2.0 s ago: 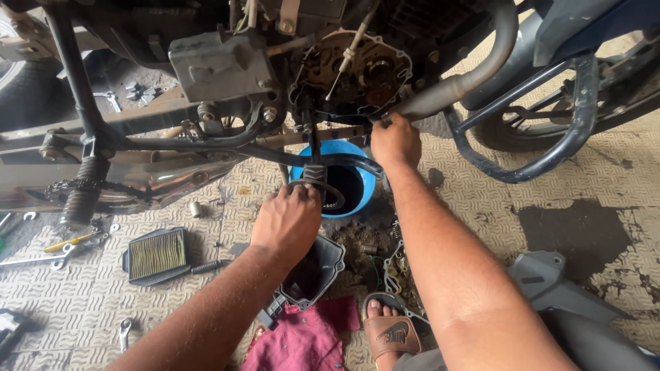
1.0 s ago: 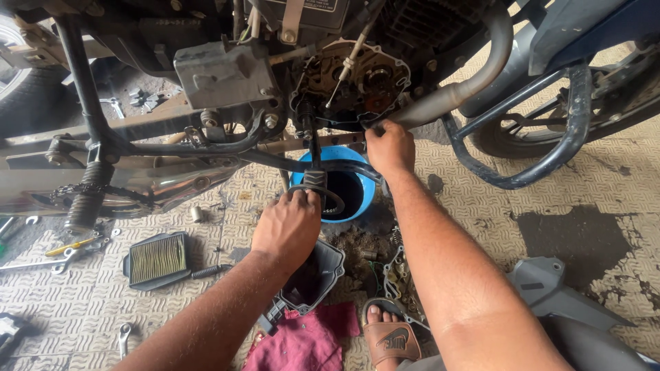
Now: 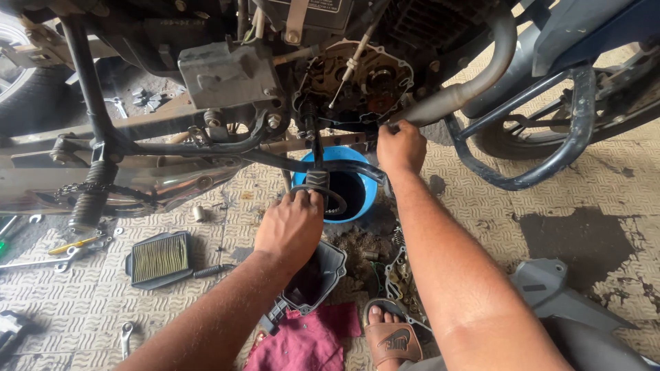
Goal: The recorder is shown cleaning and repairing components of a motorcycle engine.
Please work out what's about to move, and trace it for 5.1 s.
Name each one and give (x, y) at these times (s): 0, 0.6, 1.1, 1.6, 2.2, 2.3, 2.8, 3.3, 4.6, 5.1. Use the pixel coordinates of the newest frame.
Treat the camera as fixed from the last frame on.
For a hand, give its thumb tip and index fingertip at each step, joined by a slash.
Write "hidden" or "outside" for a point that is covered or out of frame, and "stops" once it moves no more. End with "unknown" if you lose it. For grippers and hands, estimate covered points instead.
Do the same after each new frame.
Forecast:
small red and black hand tool: (392, 128) (388, 128) (389, 129) (390, 128) (382, 130) (373, 126) (363, 133) (369, 127) (369, 132) (368, 133)
right hand: (383, 127)/(390, 126) (382, 130)/(393, 127) (383, 129)/(390, 129) (382, 129)/(392, 124) (376, 128)/(382, 127) (370, 131)/(374, 129) (359, 134)/(365, 127) (360, 131)/(364, 127) (360, 136)/(363, 133) (360, 137)/(365, 134)

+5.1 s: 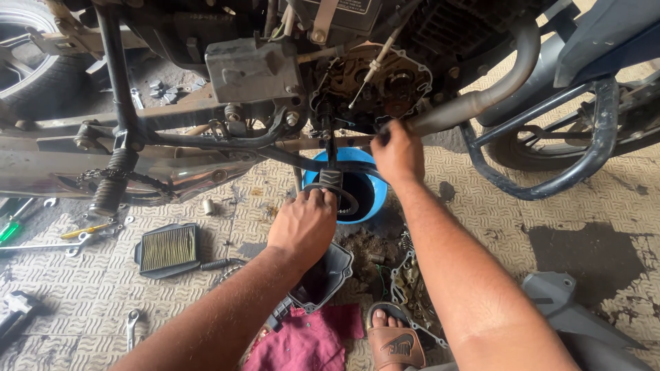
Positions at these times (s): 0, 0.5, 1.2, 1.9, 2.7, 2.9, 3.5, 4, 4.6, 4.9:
small red and black hand tool: (383, 135) (378, 135) (380, 136) (377, 137) (386, 133) (387, 133) (377, 139) (376, 136) (365, 142) (375, 141)
right hand: (374, 139)/(380, 136) (373, 138)/(377, 135) (371, 139)/(378, 136) (370, 140)/(376, 138) (371, 139)/(378, 135) (371, 139)/(377, 136) (371, 137)/(378, 135) (369, 139)/(376, 136) (363, 148)/(370, 134) (367, 143)/(374, 138)

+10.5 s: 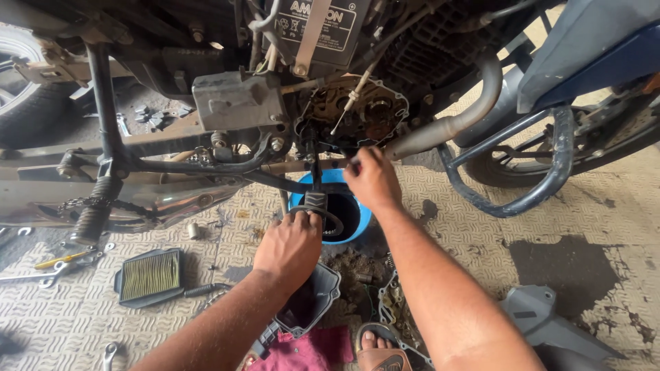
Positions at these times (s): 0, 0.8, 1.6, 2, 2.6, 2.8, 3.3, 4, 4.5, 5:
right hand: (354, 165)/(361, 163) (351, 164)/(357, 160) (351, 164)/(361, 157) (346, 171)/(351, 157) (352, 179)/(334, 167) (351, 180)/(335, 167) (349, 177)/(333, 167) (339, 187)/(331, 173) (346, 181)/(337, 173) (339, 190)/(335, 175)

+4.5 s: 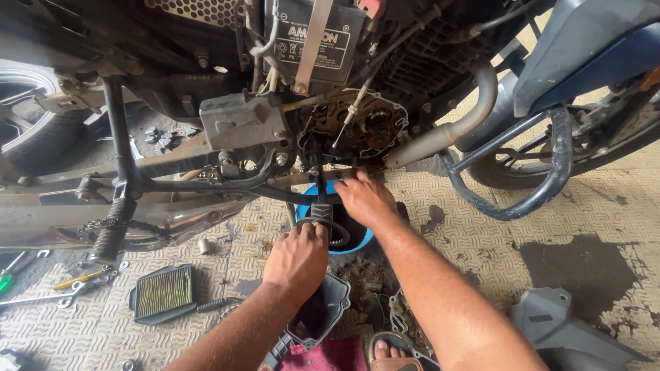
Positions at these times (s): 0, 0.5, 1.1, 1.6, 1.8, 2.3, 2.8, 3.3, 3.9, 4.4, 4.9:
right hand: (348, 191)/(338, 183) (342, 200)/(337, 185) (338, 199)/(341, 184) (338, 204)/(340, 190) (338, 202)/(338, 192) (336, 200)/(337, 189) (338, 203)/(336, 189) (338, 200)/(335, 182) stops

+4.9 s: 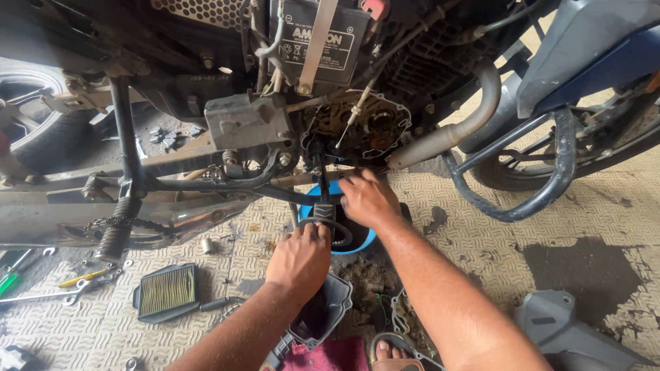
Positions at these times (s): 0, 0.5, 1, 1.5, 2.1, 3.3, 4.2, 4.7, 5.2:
right hand: (346, 201)/(342, 185) (347, 199)/(340, 184) (349, 197)/(342, 185) (350, 200)/(345, 185) (349, 199)/(343, 185) (349, 195)/(348, 184) (348, 187)/(344, 172) (345, 175)/(348, 162) (348, 171)/(353, 160)

